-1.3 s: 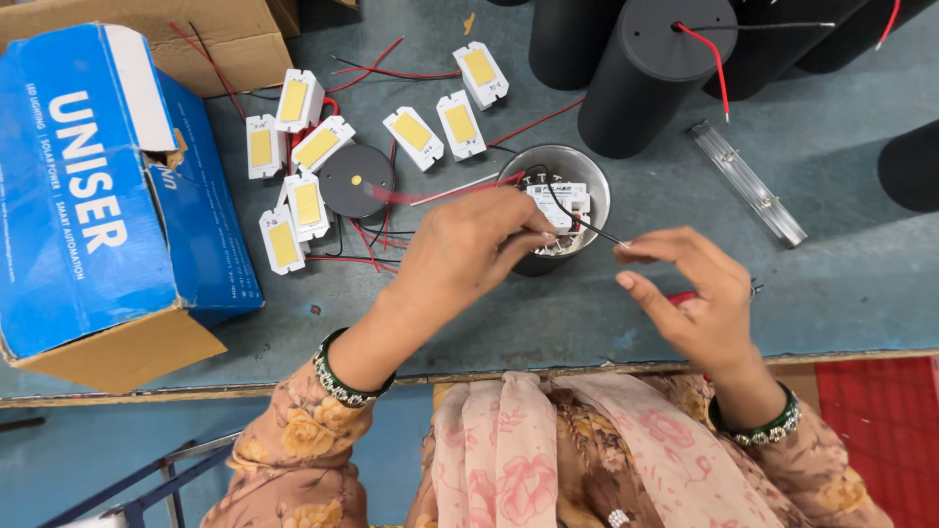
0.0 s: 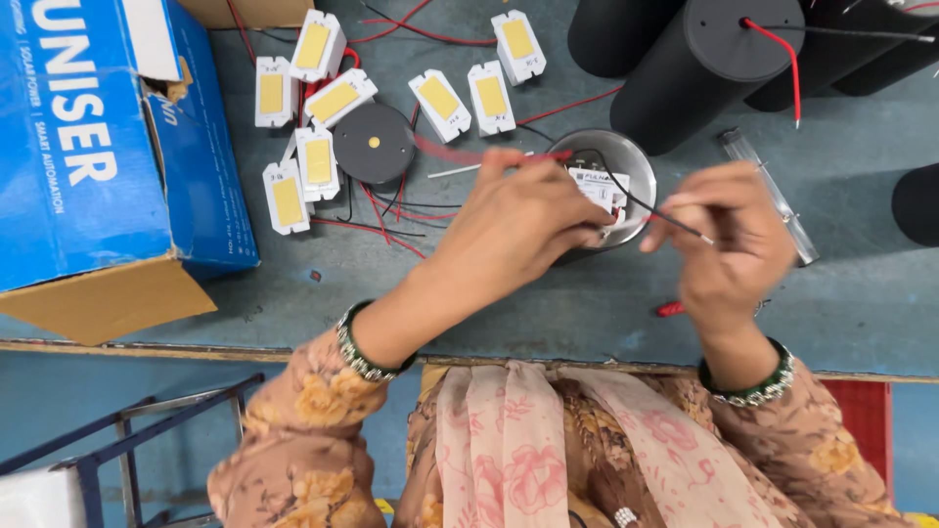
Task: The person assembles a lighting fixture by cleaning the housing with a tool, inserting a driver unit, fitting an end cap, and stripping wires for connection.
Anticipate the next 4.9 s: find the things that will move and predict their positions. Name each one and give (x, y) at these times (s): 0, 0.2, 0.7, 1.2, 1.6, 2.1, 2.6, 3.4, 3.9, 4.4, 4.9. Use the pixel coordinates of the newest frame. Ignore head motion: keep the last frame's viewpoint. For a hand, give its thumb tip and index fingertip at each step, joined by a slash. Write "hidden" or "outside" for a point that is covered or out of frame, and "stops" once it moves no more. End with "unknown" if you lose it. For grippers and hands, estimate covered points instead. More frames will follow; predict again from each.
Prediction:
white insulating sleeve: hidden (492, 207) (500, 181) (469, 166) (436, 168) (466, 193) (547, 123) (544, 115) (539, 112) (563, 117) (691, 97)
black driver wire: (646, 207) (644, 207) (603, 107) (653, 116) (636, 116) (644, 127) (660, 141) (651, 148) (650, 146) (649, 145) (643, 136)
left hand: (591, 247)/(594, 221) (489, 219)/(489, 195) (479, 222)/(474, 211) (457, 200)/(458, 189) (443, 200)/(443, 194) (525, 226)/(516, 202) (596, 139)/(579, 126) (597, 138)/(577, 125) (590, 132)/(572, 120) (611, 140)/(592, 122) (649, 134)/(643, 114)
right hand: (692, 203)/(689, 202) (689, 178)/(692, 171) (624, 59)/(617, 64) (622, 159)/(618, 135) (635, 140)/(632, 124) (662, 137)/(666, 134) (656, 164)/(659, 160) (645, 166)/(650, 160) (646, 164)/(650, 159) (638, 158)/(644, 154) (630, 135)/(667, 81)

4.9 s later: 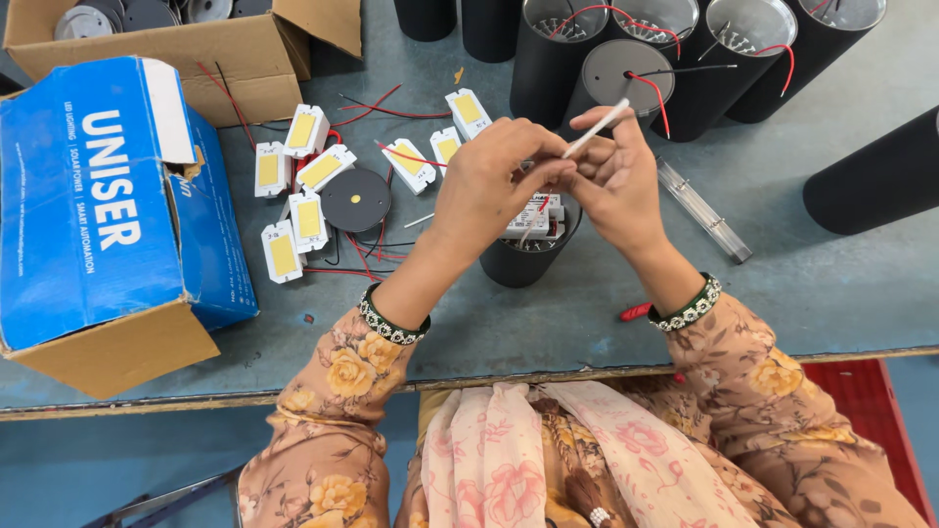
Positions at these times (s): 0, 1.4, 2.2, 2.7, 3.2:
white insulating sleeve: (594, 131) (561, 121) (601, 150) (575, 158) (569, 113)
left hand: (565, 160)/(557, 145) (557, 169)/(542, 160) (550, 185)/(549, 170) (550, 177)/(556, 152) (565, 139)/(555, 130)
right hand: (559, 167)/(578, 123) (566, 155)/(596, 123) (573, 158)/(593, 157) (562, 171)/(561, 160) (569, 156)/(580, 135)

